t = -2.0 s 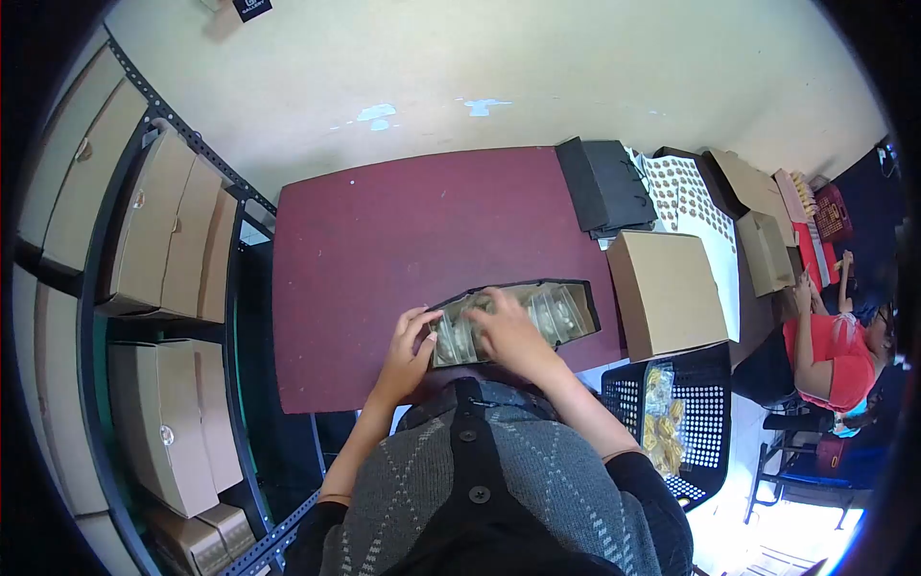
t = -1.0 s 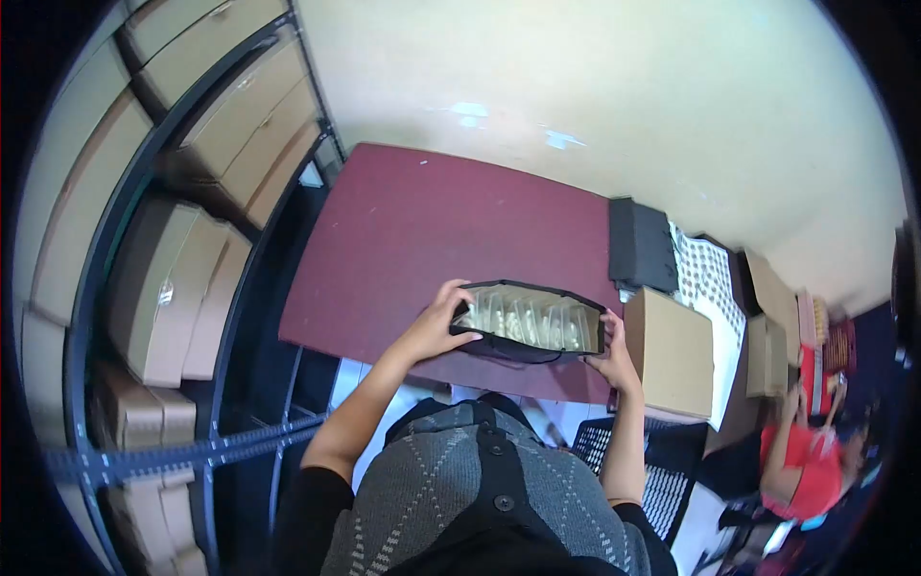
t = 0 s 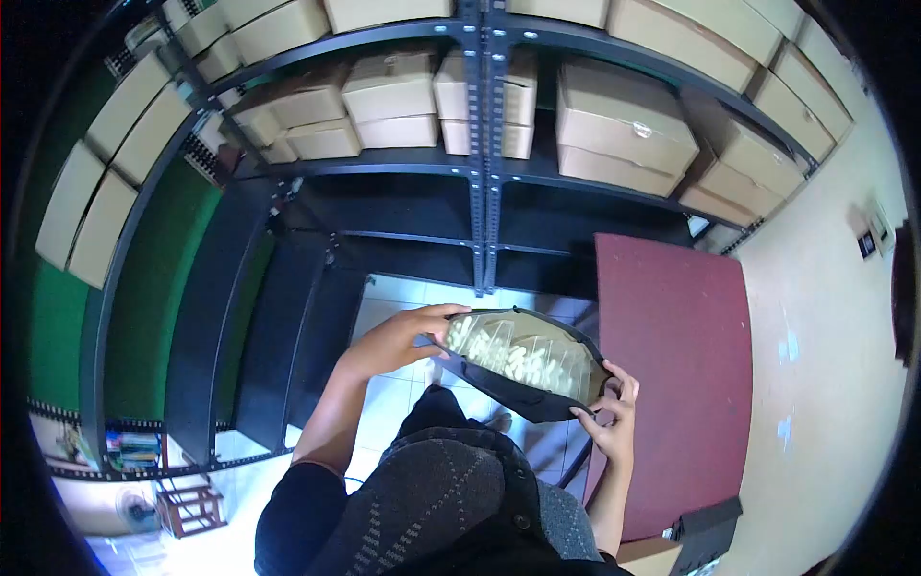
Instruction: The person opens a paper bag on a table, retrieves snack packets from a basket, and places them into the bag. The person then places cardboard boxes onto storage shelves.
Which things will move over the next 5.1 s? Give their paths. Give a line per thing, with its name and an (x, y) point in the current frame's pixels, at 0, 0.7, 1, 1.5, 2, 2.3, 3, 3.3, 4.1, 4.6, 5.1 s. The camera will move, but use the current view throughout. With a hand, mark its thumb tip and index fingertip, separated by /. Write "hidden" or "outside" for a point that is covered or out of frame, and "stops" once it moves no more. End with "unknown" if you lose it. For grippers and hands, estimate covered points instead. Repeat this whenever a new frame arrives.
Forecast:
black paper bag filled with snack packets: (521, 363) (347, 279) (356, 240) (411, 208) (431, 214) (428, 209) (434, 210) (387, 193) hidden hidden hidden
stack of two small cardboard boxes: (138, 118) (138, 118) (138, 118) (138, 118) (138, 118) (138, 118) (138, 118) (138, 118) (138, 118) (118, 122) (125, 97)
left hand: (443, 355)/(441, 348) (299, 280)/(292, 273) (328, 226)/(320, 219) (438, 274)/(417, 270) (434, 257)/(439, 258) (445, 248)/(428, 238) (437, 246)/(419, 252) (377, 253)/(362, 239) (143, 163)/(121, 153) (111, 143)/(94, 156) (120, 126)/(102, 136)
right hand: (578, 414)/(596, 413) (418, 328)/(427, 322) (397, 283)/(404, 281) (407, 205)/(408, 206) (410, 230)/(419, 224) (419, 232)/(429, 233) (428, 240)/(428, 214) (381, 231)/(379, 203) (181, 116)/(185, 90) (149, 78)/(153, 78) (178, 52)/(175, 60)

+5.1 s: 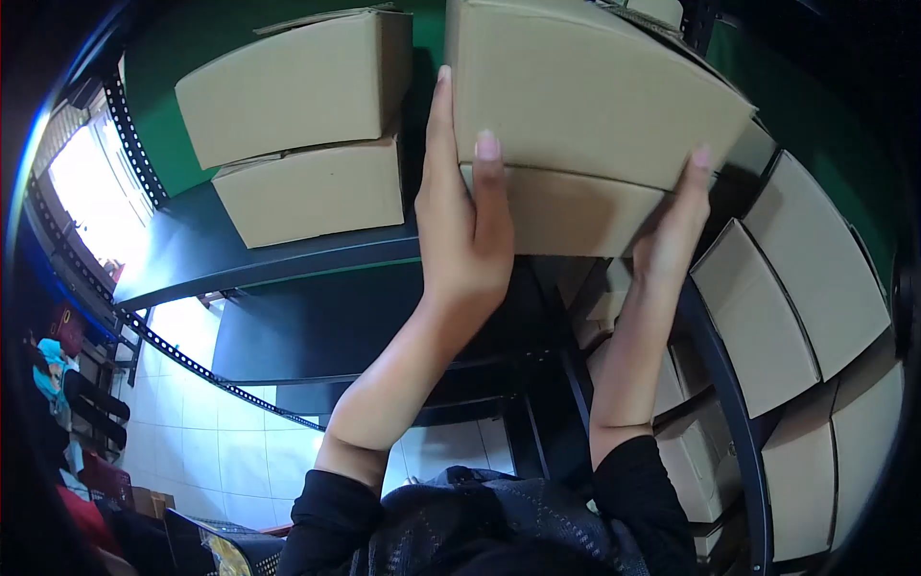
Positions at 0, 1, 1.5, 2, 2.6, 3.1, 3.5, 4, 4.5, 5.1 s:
stack of two small cardboard boxes: (583, 137) (604, 372) (489, 351) (480, 307) (494, 287) (475, 298) stops
stack of two small cardboard boxes: (302, 132) (302, 132) (302, 132) (302, 132) (302, 132) (302, 132) (325, 156) (304, 170) (124, 373) (214, 444)
left hand: (491, 139)/(444, 79) (501, 509)/(488, 429) (437, 412)/(408, 361) (430, 349)/(420, 318) (463, 326)/(442, 296) (304, 335)/(229, 324) (208, 133)/(222, 123) (165, 187)/(176, 163) (135, 527)/(127, 491) (263, 520)/(245, 495)
right hand: (699, 150)/(670, 132) (653, 482)/(646, 447) (532, 404)/(540, 382) (528, 327)/(531, 314) (544, 299)/(548, 290) (491, 313)/(518, 285) (344, 97)/(414, 61) (348, 100)/(387, 71) (179, 443)/(151, 327) (308, 512)/(270, 446)

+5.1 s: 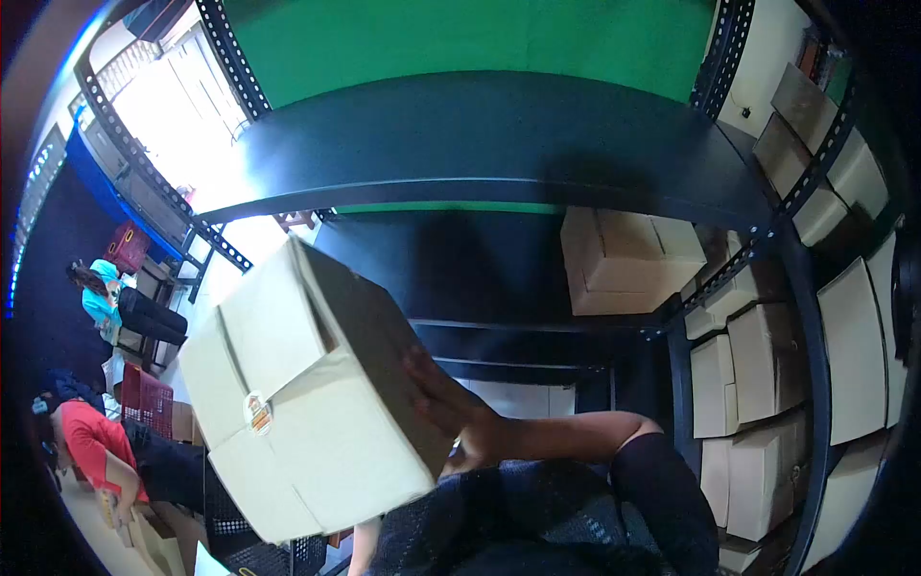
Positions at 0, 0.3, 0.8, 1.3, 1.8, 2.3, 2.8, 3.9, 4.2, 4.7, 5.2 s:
stack of two small cardboard boxes: (309, 389) (398, 342) (508, 268) (518, 255) (516, 254) (522, 253) (525, 251) (537, 243) stops
left hand: (353, 480)/(332, 447) (378, 442)/(376, 420) (442, 294)/(444, 277) (460, 260)/(458, 238) (455, 278)/(454, 256) (477, 296)/(458, 263) (477, 302)/(462, 275) outside outside outside outside
right hand: (419, 478)/(412, 406) (471, 419)/(489, 356) (551, 299)/(571, 273) (559, 271)/(572, 258) (556, 295)/(563, 282) (547, 303)/(576, 288) (539, 315)/(570, 297) (371, 496)/(359, 470) (347, 575)/(330, 554) outside outside

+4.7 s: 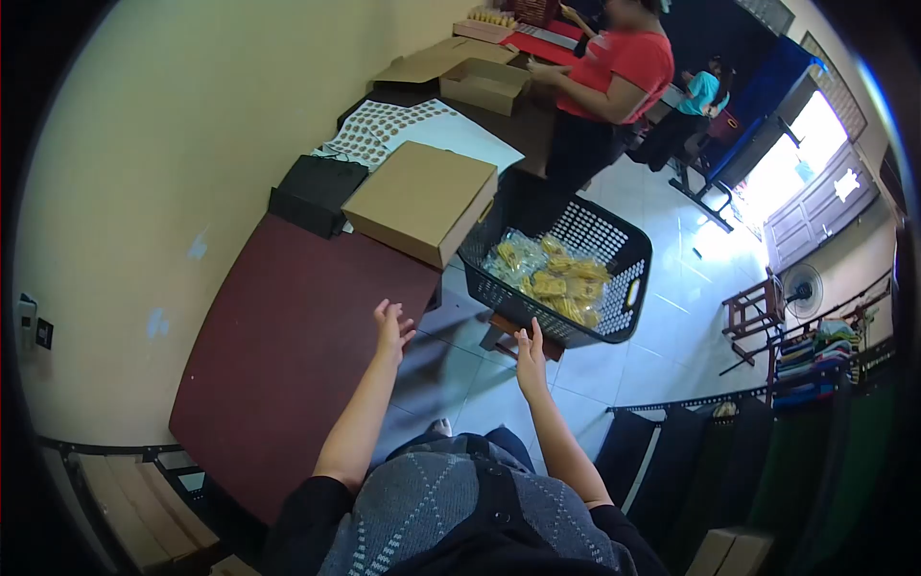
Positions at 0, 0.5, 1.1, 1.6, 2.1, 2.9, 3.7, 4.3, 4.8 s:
large flat cardboard box: (422, 200) (421, 195) (424, 204) (360, 231) (204, 451) (242, 531) outside outside outside
left hand: (394, 302)/(385, 299) (407, 240)/(430, 261) (417, 236)/(427, 247) (341, 318)/(336, 313) (312, 529)/(270, 520) outside outside outside outside
right hand: (523, 332)/(534, 318) (496, 175)/(504, 164) (467, 165)/(469, 181) (437, 185)/(426, 196) (292, 438)/(278, 439) (194, 397)/(184, 405) (172, 466)/(175, 478) (164, 540)/(178, 549) (168, 570)/(172, 568)

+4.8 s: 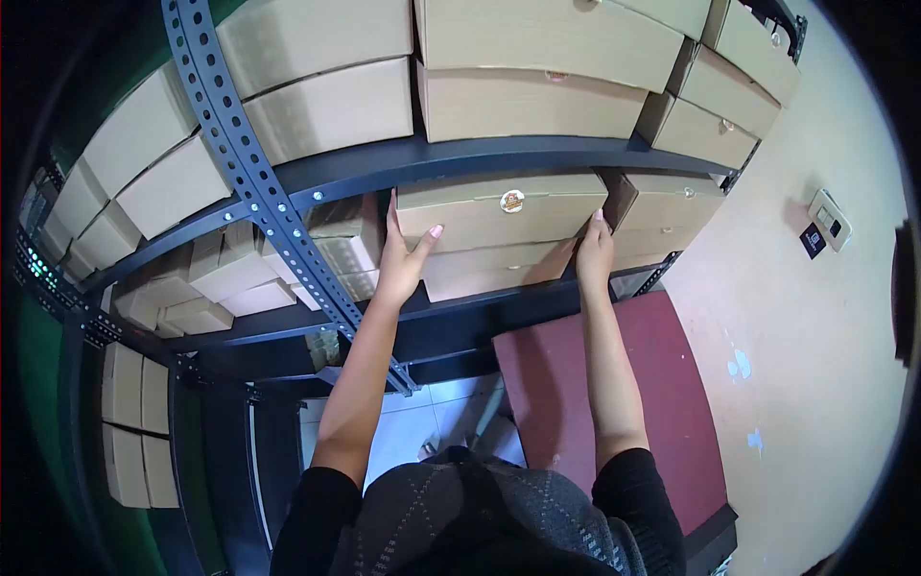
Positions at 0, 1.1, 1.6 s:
left hand: (439, 230)/(398, 195) (428, 214)/(404, 197) (420, 223)/(402, 205)

